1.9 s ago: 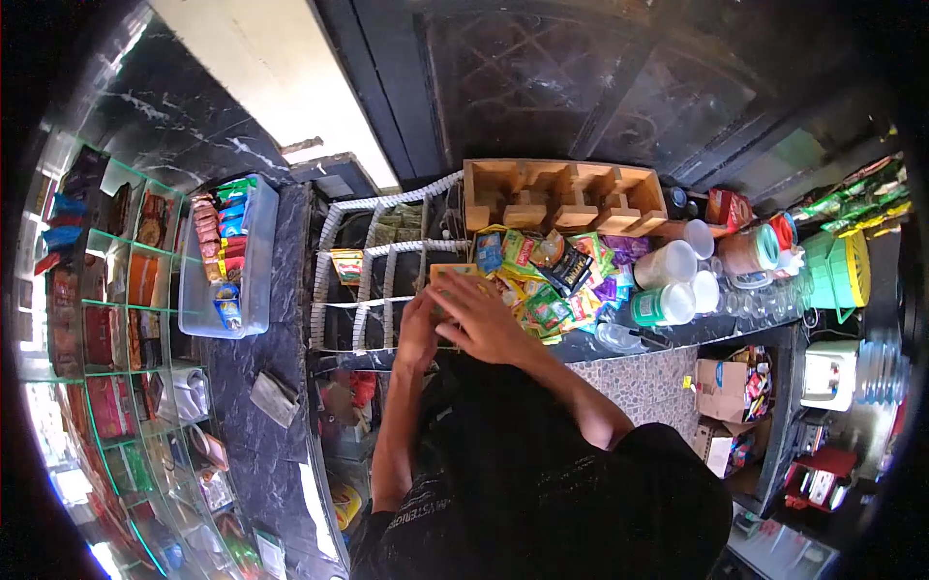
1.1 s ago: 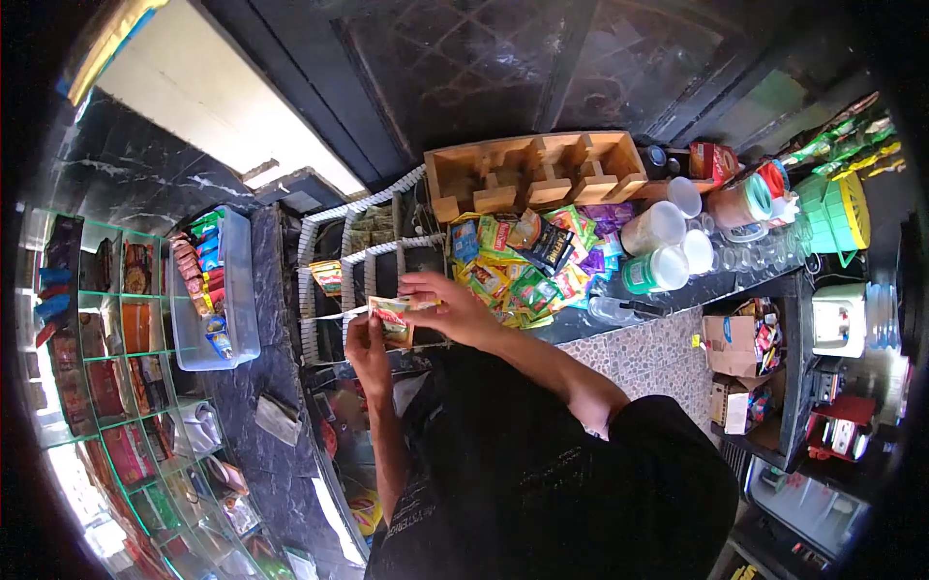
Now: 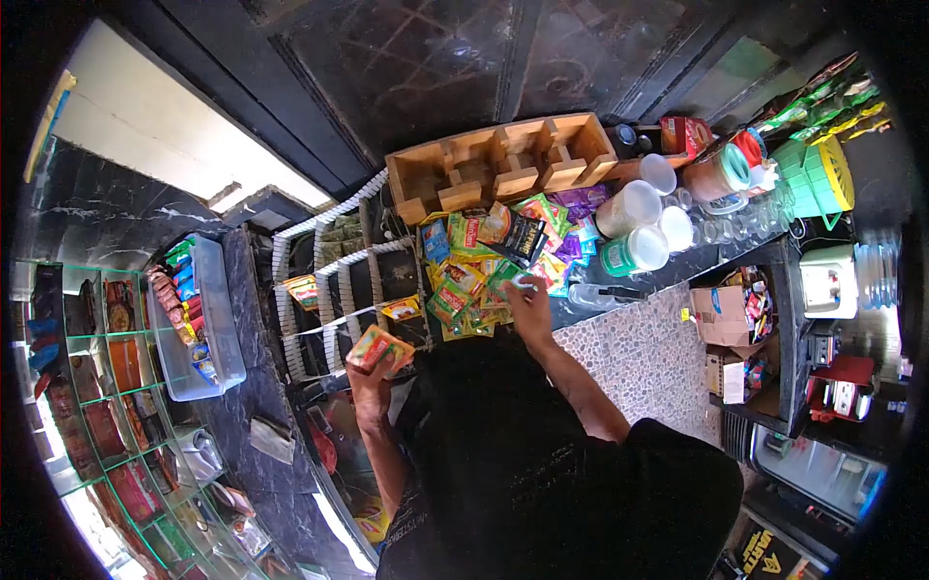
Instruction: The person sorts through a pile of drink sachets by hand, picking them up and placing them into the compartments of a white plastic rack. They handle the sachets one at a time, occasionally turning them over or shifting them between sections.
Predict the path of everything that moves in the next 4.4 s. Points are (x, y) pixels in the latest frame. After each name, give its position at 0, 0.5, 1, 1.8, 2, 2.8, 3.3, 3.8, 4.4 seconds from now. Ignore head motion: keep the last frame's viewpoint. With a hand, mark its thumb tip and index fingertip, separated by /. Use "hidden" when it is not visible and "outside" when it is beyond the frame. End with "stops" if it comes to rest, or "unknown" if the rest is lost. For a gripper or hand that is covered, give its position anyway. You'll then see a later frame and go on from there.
stack of orange drink sachets: (379, 351) (393, 342) (402, 337) (389, 316) (398, 325) (396, 335) (383, 339) (380, 350) (383, 333)
orange-pink NutriSari sachet: (547, 270) (546, 272) (478, 278) (405, 298) (412, 314) (404, 324) (380, 334) (375, 349) (381, 332)
left hand: (390, 355)/(379, 336) (397, 339)/(397, 325) (388, 326)/(401, 316) (412, 319)/(411, 307) (414, 323)/(413, 309) (362, 326)/(388, 311) (392, 339)/(390, 322) (398, 340)/(387, 326) (422, 340)/(375, 314)
right hand: (500, 290)/(513, 285) (527, 283)/(530, 289) (488, 290)/(500, 280) (414, 346)/(395, 308) (429, 309)/(415, 273) (408, 307)/(410, 295) (382, 340)/(378, 302) (400, 371)/(369, 327) (389, 324)/(388, 312)

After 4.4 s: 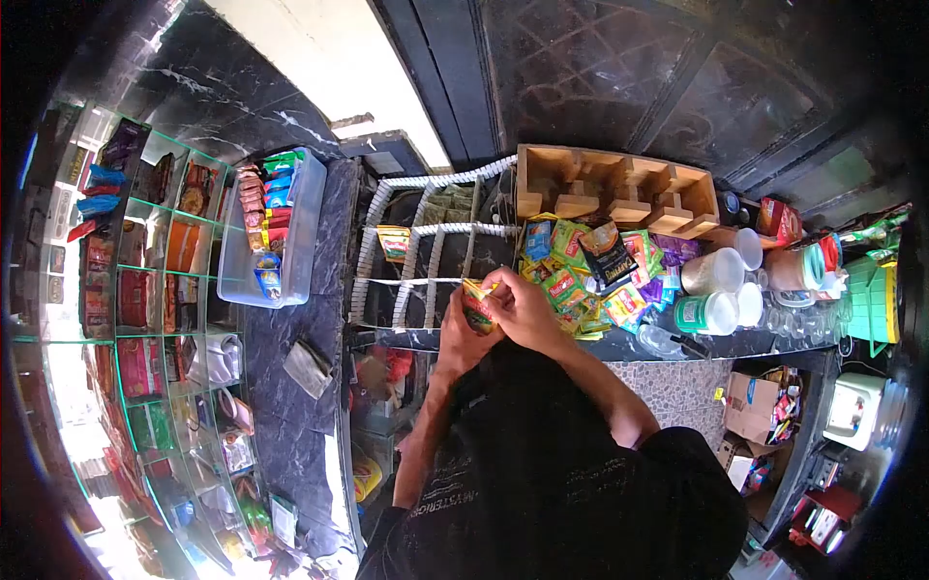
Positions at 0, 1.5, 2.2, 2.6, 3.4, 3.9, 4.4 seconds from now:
stack of orange drink sachets: (478, 304) (394, 240) stops
orange-pink NutriSari sachet: (478, 303) (394, 240) (390, 242) hidden hidden hidden hidden
black and brown coffee sachet: (608, 254) (608, 254) (608, 254) (608, 254) (611, 254) (605, 271) (571, 282)
left hand: (505, 325)/(469, 286) (418, 244)/(377, 235) (404, 248)/(375, 236) (447, 270)/(429, 255) (459, 281)/(444, 265) (479, 284)/(473, 270) (549, 288)/(546, 264)
right hand: (485, 299)/(489, 287) (511, 283)/(522, 259) (525, 299)/(531, 287) (578, 269)/(586, 282) (595, 270)/(633, 257) (605, 270)/(624, 260) (573, 282)/(587, 253)

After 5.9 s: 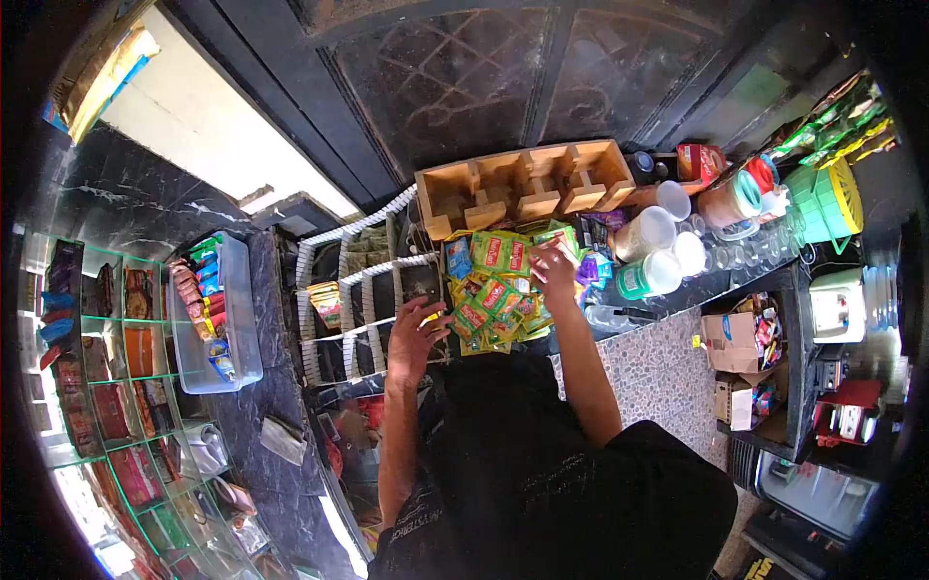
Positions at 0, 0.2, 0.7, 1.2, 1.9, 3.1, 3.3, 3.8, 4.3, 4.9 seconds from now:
lime green NutriSari sachet: (496, 252) (496, 252) (487, 256) (474, 280) (435, 316) (429, 332) (432, 331) (421, 334) (417, 340) (419, 348)
left hand: (417, 310)/(427, 298) (420, 310)/(428, 298) (426, 311)/(433, 298) (427, 310)/(433, 293) (418, 319)/(426, 308) (422, 333)/(425, 319) (422, 332)/(425, 319) (418, 332)/(417, 306) (373, 324)/(416, 303) (426, 347)/(425, 328)
right hand: (538, 250)/(538, 249) (491, 263)/(512, 254) (491, 262)/(506, 247) (484, 259)/(488, 249) (437, 313)/(431, 275) (500, 269)/(520, 238) (504, 265)/(517, 242) (513, 256)/(525, 250) (505, 259)/(508, 247) (424, 322)/(425, 317)

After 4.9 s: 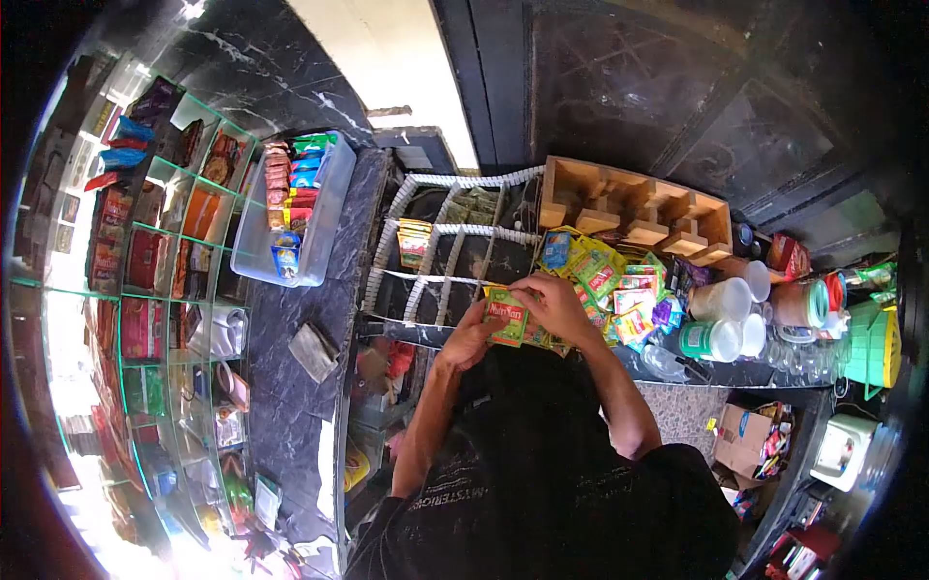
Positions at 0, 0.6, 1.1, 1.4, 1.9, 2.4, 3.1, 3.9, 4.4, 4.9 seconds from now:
lime green NutriSari sachet: (504, 316) (381, 293) (383, 279) (390, 278) (395, 277) stops
joined pair of green NutriSari sachets: (595, 271) (595, 271) (595, 271) (595, 271) (595, 271) (595, 271) (589, 288) (570, 283) (533, 278) (525, 289)
left hand: (508, 319)/(513, 301) (391, 290)/(392, 286) (392, 274)/(379, 265) (404, 276)/(380, 265) (408, 276)/(384, 262) (418, 291)/(397, 282) (498, 295)/(485, 275) (516, 276)/(529, 266) (495, 262)/(511, 251) (480, 268)/(500, 255)
right hand: (517, 294)/(518, 290) (508, 315)/(507, 303) (522, 318)/(521, 308) (545, 301)/(547, 291) (601, 281)/(618, 272) (586, 287)/(609, 278) (583, 284)/(597, 286) (565, 284)/(577, 280) (571, 274)/(578, 260) (561, 261)/(563, 235)

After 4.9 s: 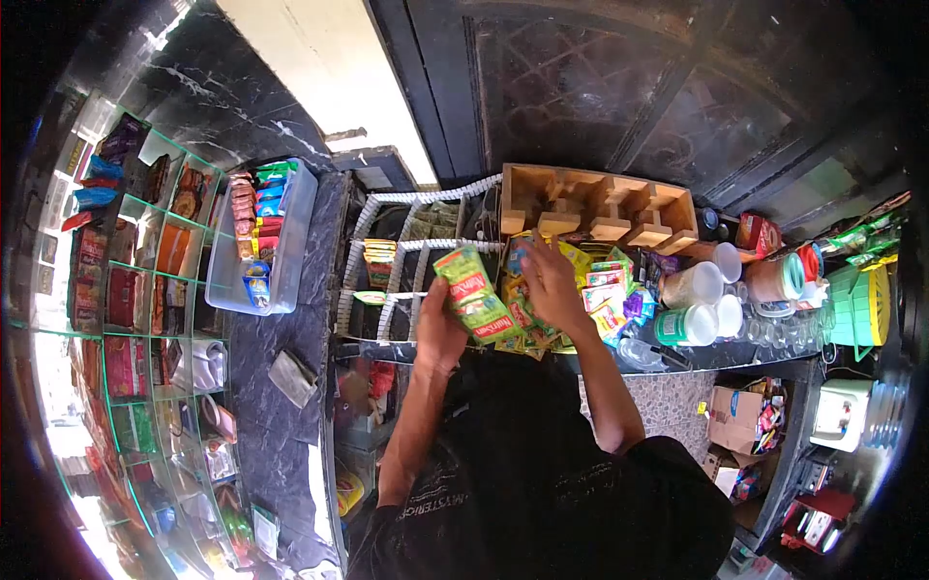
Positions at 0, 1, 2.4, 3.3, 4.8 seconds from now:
joined pair of green NutriSari sachets: (476, 296) (486, 316) (399, 296) (453, 303) (373, 301)
left hand: (442, 280)/(461, 266) (473, 298)/(495, 293) (374, 283)/(379, 274) (443, 298)/(452, 294) (404, 303)/(357, 293)
right hand: (522, 265)/(522, 240) (500, 262)/(494, 249) (470, 342)/(462, 329) (479, 294)/(482, 279) (467, 312)/(470, 304)

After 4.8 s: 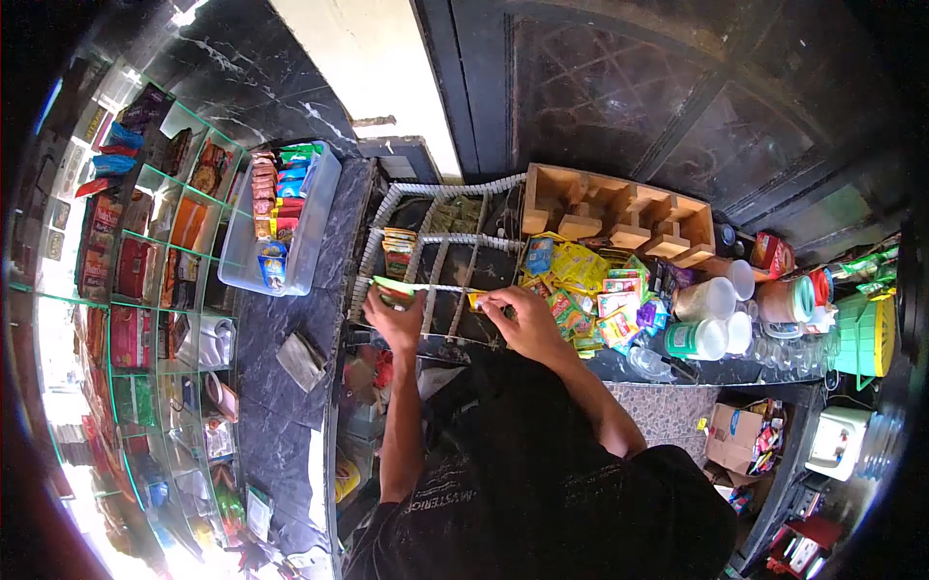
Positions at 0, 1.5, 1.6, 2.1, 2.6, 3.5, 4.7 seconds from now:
green and orange NutriSari sachet: (565, 309) (565, 309) (565, 309) (565, 309) (565, 309) (493, 274) (498, 297)
left hand: (421, 295)/(375, 281) (405, 289)/(370, 280) (404, 290)/(370, 279) (405, 290)/(377, 283) (410, 284)/(392, 272) (469, 276)/(483, 270) (475, 285)/(480, 266)
right hand: (487, 308)/(489, 300) (488, 328)/(486, 312) (488, 328)/(485, 312) (505, 324)/(507, 308) (555, 329)/(579, 302) (549, 277)/(548, 265) (514, 292)/(516, 249)

